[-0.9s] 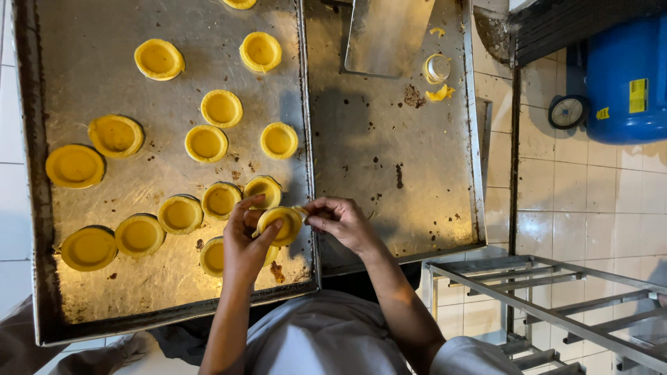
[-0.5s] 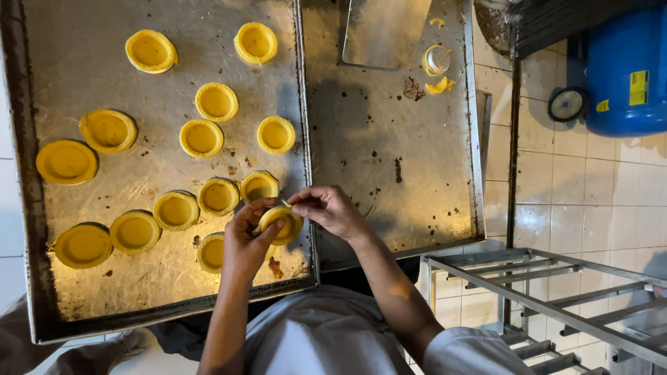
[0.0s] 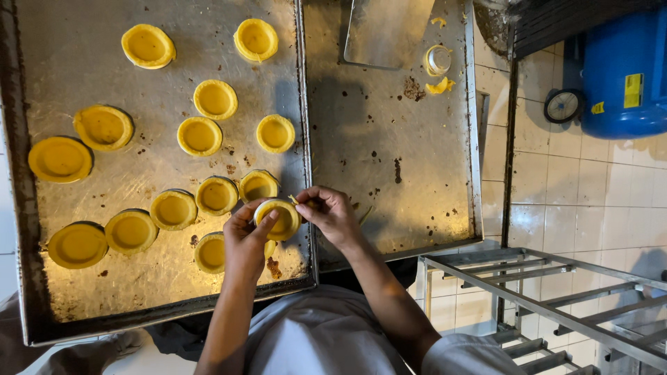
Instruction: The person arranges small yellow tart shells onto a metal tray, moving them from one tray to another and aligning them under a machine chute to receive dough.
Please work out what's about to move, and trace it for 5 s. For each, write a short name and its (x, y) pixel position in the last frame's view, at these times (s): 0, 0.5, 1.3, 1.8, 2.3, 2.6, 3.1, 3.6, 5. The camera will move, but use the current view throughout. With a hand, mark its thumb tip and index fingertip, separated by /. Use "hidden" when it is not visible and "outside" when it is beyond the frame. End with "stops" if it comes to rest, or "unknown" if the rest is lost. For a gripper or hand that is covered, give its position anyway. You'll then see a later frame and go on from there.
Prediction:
yellow tart shell: (277, 220) (265, 212) (249, 214) (235, 224) (143, 131) (87, 56) (66, 71) (76, 86) outside
yellow tart shell: (148, 46) (148, 46) (148, 46) (148, 46) (148, 46) (148, 46) (140, 49) (247, 36) outside
yellow tart shell: (255, 41) (255, 41) (255, 41) (255, 41) (255, 41) (246, 34) (170, 18) outside outside
yellow tart shell: (103, 127) (103, 127) (103, 127) (103, 127) (103, 127) (103, 127) (105, 129) (107, 131) outside
yellow tart shell: (215, 99) (215, 99) (215, 99) (215, 99) (215, 99) (215, 99) (215, 99) (215, 99) outside
scrap of yellow dough: (298, 202) (308, 212) (469, 165) (634, 116) (433, 91) stops
left hand: (279, 217)/(274, 206) (262, 209)/(256, 202) (249, 212)/(233, 207) (235, 222)/(223, 218) (152, 144)/(120, 126) (92, 68)/(69, 51) (141, 123)/(102, 76) (102, 169)/(108, 126) outside
right hand: (295, 216)/(296, 207) (292, 219)/(290, 208) (311, 250)/(310, 246) (619, 113)/(640, 101) (294, 170)/(292, 142) (221, 45)/(219, 3) (168, 82)/(155, 46) outside outside

